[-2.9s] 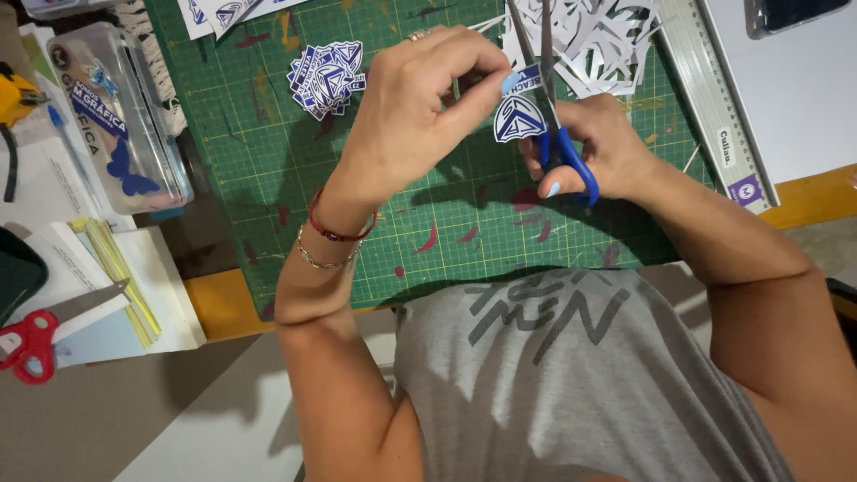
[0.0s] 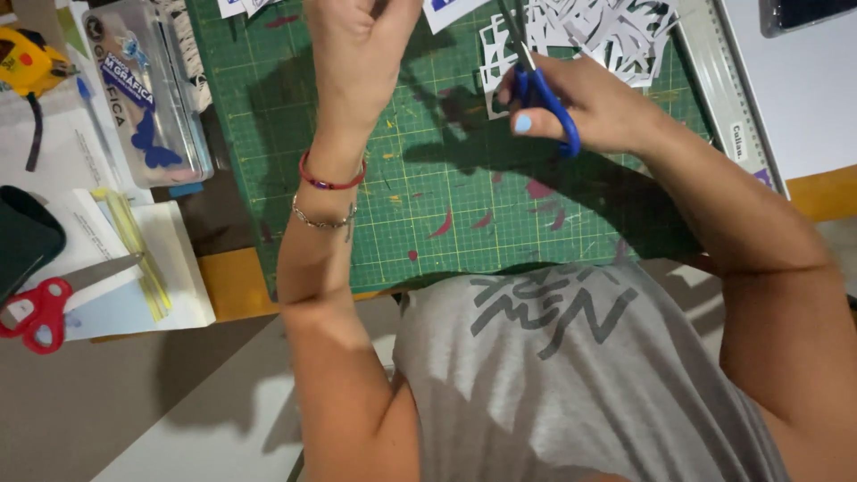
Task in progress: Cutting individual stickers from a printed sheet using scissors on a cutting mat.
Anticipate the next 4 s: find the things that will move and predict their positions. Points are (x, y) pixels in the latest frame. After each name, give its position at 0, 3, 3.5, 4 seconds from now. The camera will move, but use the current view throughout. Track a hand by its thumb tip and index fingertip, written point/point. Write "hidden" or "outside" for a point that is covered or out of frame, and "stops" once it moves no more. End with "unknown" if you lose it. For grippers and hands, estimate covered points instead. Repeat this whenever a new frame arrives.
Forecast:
blue-handled scissors: (533, 78) (548, 52) (529, 50) (559, 36)
right hand: (521, 125)/(508, 105) (532, 107)/(548, 82) (512, 94)/(535, 90) (529, 73)/(529, 54)

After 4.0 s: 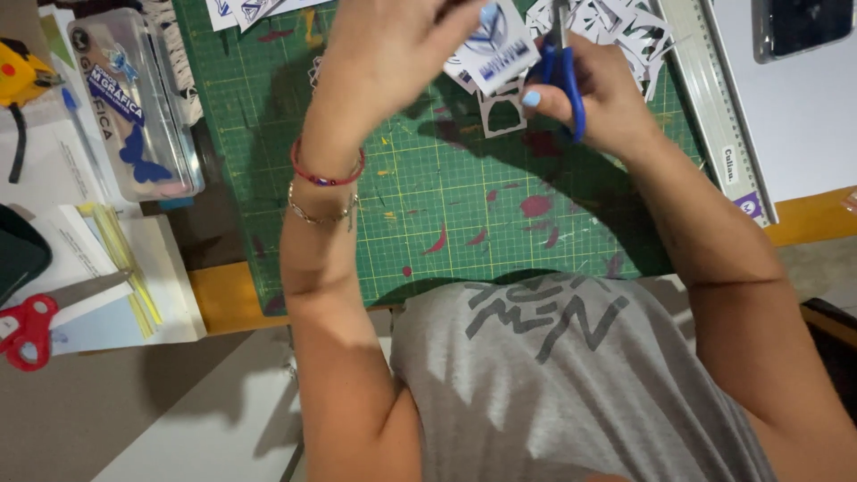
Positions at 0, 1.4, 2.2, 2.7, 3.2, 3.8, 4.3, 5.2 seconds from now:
blue-handled scissors: (560, 62) (569, 72) (573, 72) (575, 70) (573, 72) (570, 76) (570, 83) (599, 79)
right hand: (529, 99)/(530, 76) (541, 132)/(530, 76) (543, 132)/(531, 77) (541, 135)/(540, 98) (539, 134)/(542, 101) (541, 146)/(533, 103) (546, 151)/(540, 107) (567, 142)/(555, 104)

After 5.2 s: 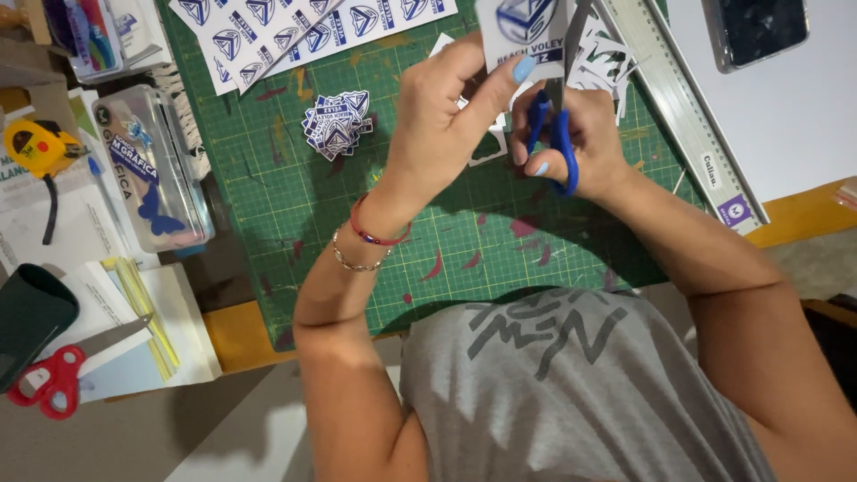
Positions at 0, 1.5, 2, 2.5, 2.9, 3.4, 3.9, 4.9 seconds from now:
blue-handled scissors: (556, 110) (524, 125) (523, 122) (525, 125) (524, 119) (545, 124) (553, 119) (561, 117)
square Beach Voley Velez sticker: (526, 35) (515, 52) (512, 52) (516, 62) (517, 57) (542, 57) stops
left hand: (516, 67)/(526, 56) (463, 42)/(443, 69) (461, 45)/(423, 84) (471, 59)/(449, 86) (471, 55)/(442, 89) (495, 81)/(464, 114) (536, 101)/(491, 141) (533, 87)/(514, 149)
right hand: (531, 169)/(522, 134) (512, 189)/(510, 153) (510, 187)/(512, 151) (510, 194)/(507, 153) (509, 188)/(512, 155) (538, 199)/(507, 152) (555, 193)/(513, 157) (560, 186)/(531, 137)

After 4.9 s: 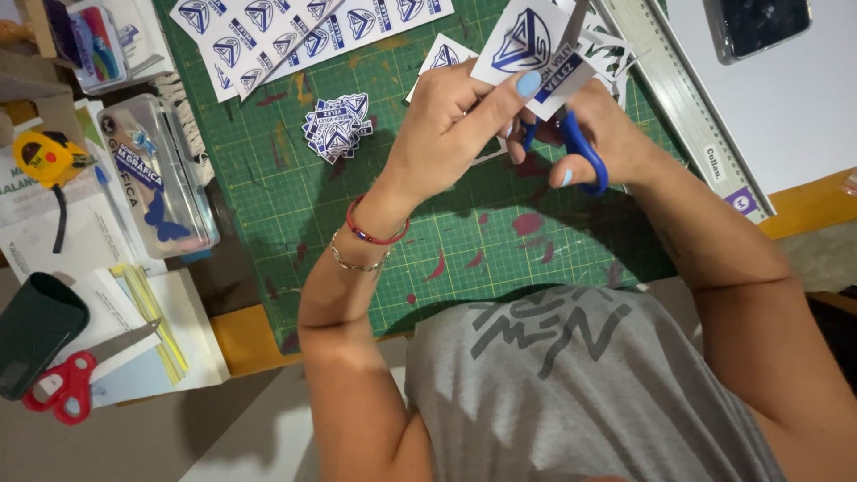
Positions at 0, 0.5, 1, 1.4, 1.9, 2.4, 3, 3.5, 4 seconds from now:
blue-handled scissors: (558, 114) (556, 111) (551, 112) (547, 112) (541, 107) (541, 114) (541, 119) (539, 113) (531, 112)
square Beach Voley Velez sticker: (533, 54) (530, 52) (527, 50) (518, 50) (509, 53) (510, 65) (505, 91) (493, 89) (486, 76)
left hand: (529, 85)/(512, 148) (528, 86)/(531, 145) (525, 82)/(522, 146) (512, 80)/(470, 143) (494, 60)/(485, 103) (498, 72)/(463, 127) (497, 93)/(460, 142) (482, 88)/(425, 124) (475, 58)/(424, 99)
right hand: (559, 184)/(530, 135) (553, 184)/(527, 141) (539, 178)/(527, 133) (527, 178)/(517, 139) (516, 174)/(502, 129) (515, 179)/(516, 150) (519, 181)/(504, 138) stops

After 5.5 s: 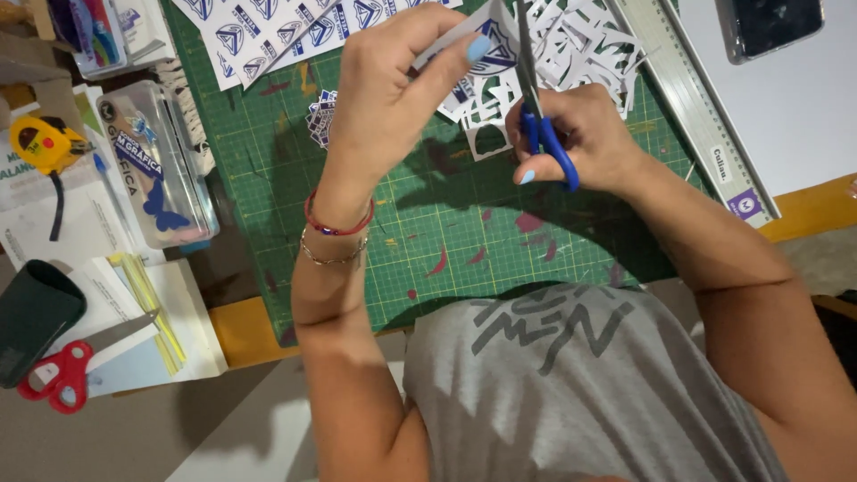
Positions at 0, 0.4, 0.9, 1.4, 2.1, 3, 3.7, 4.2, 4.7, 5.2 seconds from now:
blue-handled scissors: (534, 110) (525, 124) (526, 127) (527, 127) (540, 117) (533, 124) (537, 125) (546, 115) (537, 130) (537, 134)
square Beach Voley Velez sticker: (482, 48) (466, 75) (469, 79) (468, 79) (490, 64) (477, 94) (482, 90) (516, 70) (475, 112) (473, 122)
left hand: (473, 44)/(475, 55) (457, 63)/(442, 91) (466, 64)/(440, 96) (466, 65)/(438, 99) (494, 55)/(481, 72) (478, 71)/(473, 93) (489, 67)/(468, 95) (510, 62)/(505, 77) (490, 94)/(439, 124) (479, 102)/(442, 129)
right hand: (517, 180)/(518, 148) (518, 196)/(510, 151) (523, 200)/(510, 151) (525, 201)/(509, 150) (526, 190)/(519, 155) (526, 201)/(519, 154) (526, 197)/(519, 157) (517, 181)/(515, 151) (530, 203)/(522, 158) (535, 207)/(522, 161)

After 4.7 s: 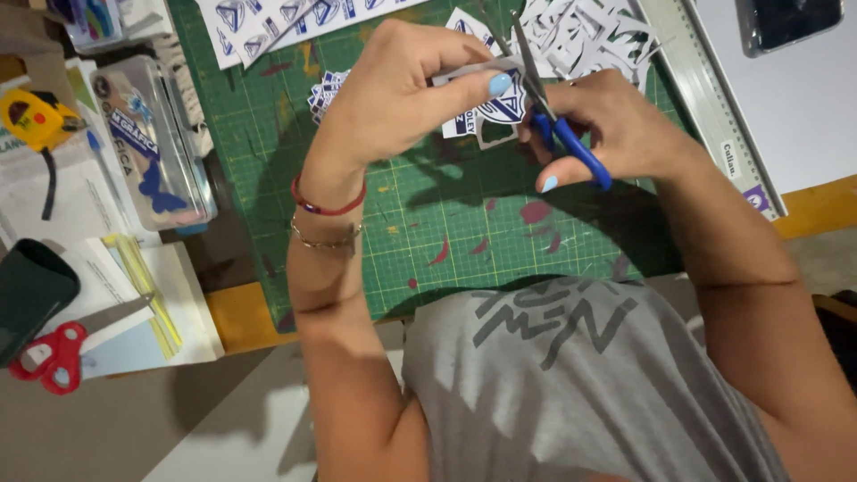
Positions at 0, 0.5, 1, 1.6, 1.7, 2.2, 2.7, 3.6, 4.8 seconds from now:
blue-handled scissors: (549, 118) (548, 123) (543, 119) (566, 93) (561, 93) (544, 106) stops
square Beach Voley Velez sticker: (487, 96) (484, 108) (482, 104) (523, 24) (514, 19) (501, 40) (504, 39) (506, 39) (485, 39)
left hand: (505, 78)/(449, 109) (492, 87)/(453, 114) (505, 82)/(430, 108) (497, 34)/(494, 45) (478, 19)/(489, 16) (472, 14)/(437, 63) (475, 11)/(432, 62) (480, 12)/(436, 62) (475, 15)/(411, 65)
right hand: (539, 193)/(532, 147) (544, 198)/(532, 150) (535, 193)/(531, 154) (535, 153)/(534, 123) (528, 159)/(531, 132) (527, 180)/(514, 129) (529, 177)/(513, 129) (529, 180)/(508, 122) (523, 178)/(524, 144)

